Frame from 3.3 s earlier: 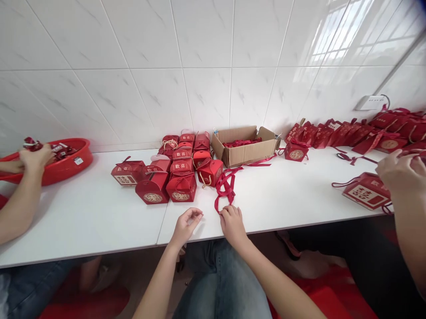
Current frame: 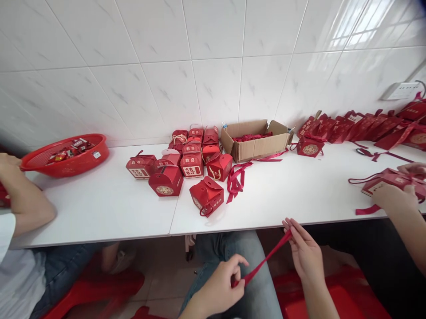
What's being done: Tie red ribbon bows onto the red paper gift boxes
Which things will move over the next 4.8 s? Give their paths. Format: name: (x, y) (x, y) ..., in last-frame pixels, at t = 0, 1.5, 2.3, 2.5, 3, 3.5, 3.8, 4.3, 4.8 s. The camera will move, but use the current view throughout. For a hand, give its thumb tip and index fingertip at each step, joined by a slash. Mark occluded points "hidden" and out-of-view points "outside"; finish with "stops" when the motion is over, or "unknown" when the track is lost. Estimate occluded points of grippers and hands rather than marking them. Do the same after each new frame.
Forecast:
red gift box with folded petal top: (206, 195) (206, 195) (234, 207) (234, 207) (238, 211) stops
red satin ribbon: (266, 259) (268, 244) (267, 232) (267, 231) (263, 230) stops
left hand: (244, 285)/(250, 271) (260, 272)/(256, 276) (229, 216)/(223, 189) (229, 211)/(224, 184) (231, 207)/(239, 194) (232, 201)/(238, 200) (231, 201)/(237, 199) (232, 201)/(237, 198) (228, 196)/(233, 195)
right hand: (291, 226)/(291, 219) (273, 219)/(269, 210) (258, 202)/(260, 200) (249, 198)/(252, 195) (242, 199)/(244, 196) (240, 201)/(243, 198) (239, 200)/(240, 192) (238, 201)/(235, 193) (239, 203)/(233, 197)

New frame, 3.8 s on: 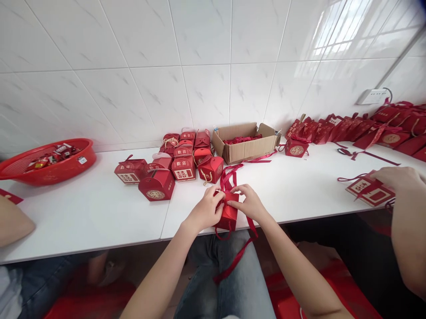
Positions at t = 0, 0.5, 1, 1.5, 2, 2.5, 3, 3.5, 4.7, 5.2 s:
red satin ribbon: (252, 229) (252, 228) (251, 228) (252, 228) (251, 227) (225, 199) (228, 198) (224, 199) (225, 240) (210, 191)
left hand: (222, 203)/(227, 201) (222, 202)/(228, 200) (218, 198)/(223, 197) (222, 201)/(226, 200) (227, 203)/(228, 204) (202, 177)/(202, 178) (219, 192)/(221, 194) (211, 198)/(208, 196) (212, 196)/(211, 200) (181, 166)/(180, 167)
right hand: (229, 201)/(231, 194) (229, 203)/(226, 195) (229, 204)/(223, 199) (231, 203)/(228, 200) (233, 202)/(231, 201) (230, 203)/(225, 192) (234, 191)/(234, 200) (228, 192)/(228, 199) (214, 199)/(214, 201) (246, 225)/(246, 241)

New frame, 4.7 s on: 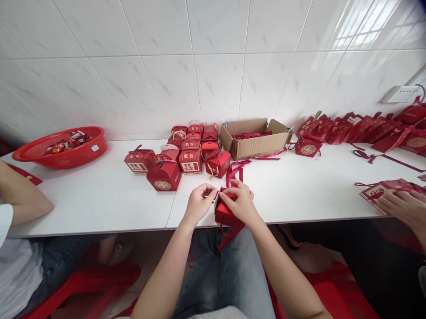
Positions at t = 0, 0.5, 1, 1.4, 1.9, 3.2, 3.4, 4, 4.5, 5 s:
red satin ribbon: (230, 234) (217, 184) (220, 188) (239, 199) (250, 191) (237, 178) (236, 175) (240, 173) (241, 168) (246, 175)
left hand: (219, 190)/(217, 193) (190, 157)/(189, 158) (190, 143)/(189, 145) (177, 135)/(173, 139) (195, 143)/(195, 140) (242, 136)/(235, 135) (250, 138)/(248, 134) (247, 147)/(238, 147) (239, 143)/(233, 143) (239, 173)/(243, 176)
right hand: (220, 193)/(220, 195) (251, 221)/(250, 237) (240, 228)/(238, 232) (281, 213)/(280, 226) (296, 173)/(266, 170) (242, 161)/(239, 149) (237, 158)/(235, 155) (244, 148)/(243, 153) (244, 145)/(242, 151) (248, 145)/(248, 151)

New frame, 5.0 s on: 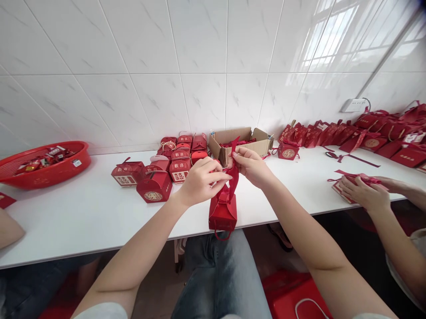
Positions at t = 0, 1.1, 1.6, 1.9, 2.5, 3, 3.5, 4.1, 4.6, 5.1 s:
red gift box with folded petal top: (222, 212) (222, 212) (240, 210) (238, 206) (213, 204) (213, 204) (212, 206) stops
red satin ribbon: (232, 179) (225, 172) (247, 202) (256, 201) (217, 195) (214, 195) (219, 200) (212, 199) stops
left hand: (226, 178)/(229, 180) (211, 165)/(215, 160) (167, 205)/(164, 206) (238, 208)/(233, 189) (193, 202)/(197, 202) (181, 182)/(182, 186) (190, 176)/(192, 180) (192, 188)/(193, 185) (198, 199)/(197, 196) (187, 203)/(184, 217)
right hand: (231, 152)/(232, 157) (242, 172)/(238, 173) (298, 219)/(294, 222) (259, 200)/(255, 200) (247, 189)/(242, 188) (260, 185)/(258, 186) (256, 197)/(256, 199) (244, 192)/(242, 186) (226, 200)/(228, 203) (232, 193)/(229, 192)

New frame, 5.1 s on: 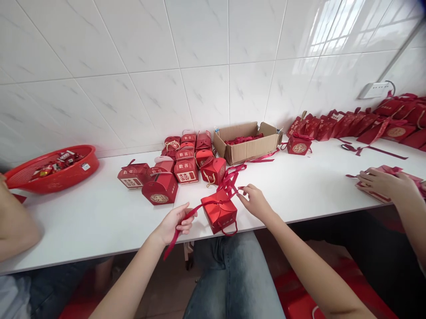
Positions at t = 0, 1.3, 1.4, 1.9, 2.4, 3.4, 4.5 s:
left hand: (194, 206)/(191, 220) (213, 209)/(219, 204) (213, 209)/(220, 205) (212, 202)/(216, 204) (205, 201)/(207, 203) (191, 205)/(194, 205) (215, 203)/(216, 202)
right hand: (240, 193)/(237, 192) (219, 206)/(225, 207) (221, 206)/(226, 206) (221, 207)/(229, 205) (224, 201)/(225, 205) (235, 203)/(235, 205) (234, 204)/(227, 201)

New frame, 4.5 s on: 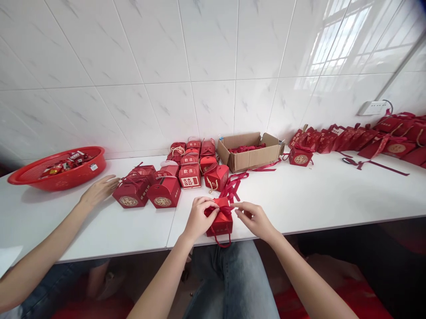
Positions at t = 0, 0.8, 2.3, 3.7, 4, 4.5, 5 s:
red gift box with folded petal top: (220, 219) (224, 218) (332, 163) hidden hidden hidden hidden
rounded red gift box with gold emblem: (164, 192) (164, 192) (164, 192) (207, 209) (223, 201) (196, 196) (176, 216)
left hand: (218, 208)/(220, 208) (203, 203)/(204, 197) (211, 217)/(211, 215) (217, 216)/(196, 189) (227, 208)/(214, 181) (203, 200)/(181, 186) (186, 224)/(152, 210)
right hand: (237, 209)/(230, 206) (237, 240)/(239, 194) (279, 210)/(294, 206) (227, 213)/(231, 203) (235, 210)/(235, 202) (234, 213)/(235, 202) (214, 193)/(212, 187)

